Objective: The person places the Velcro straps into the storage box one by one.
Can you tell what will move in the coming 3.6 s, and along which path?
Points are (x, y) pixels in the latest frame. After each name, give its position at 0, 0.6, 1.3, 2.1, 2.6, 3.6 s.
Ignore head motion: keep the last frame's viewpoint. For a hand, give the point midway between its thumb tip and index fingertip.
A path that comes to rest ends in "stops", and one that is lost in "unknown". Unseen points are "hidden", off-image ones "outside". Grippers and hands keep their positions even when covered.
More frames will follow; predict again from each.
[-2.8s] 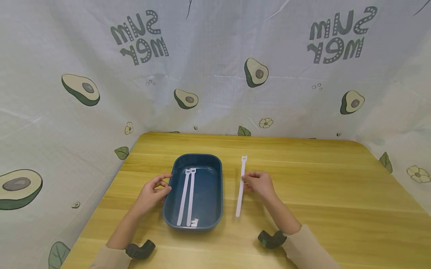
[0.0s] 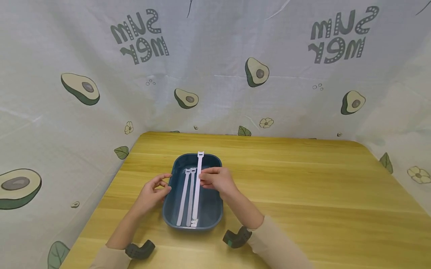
white Velcro strap: (197, 185) (191, 187) (194, 192) (197, 196) stops

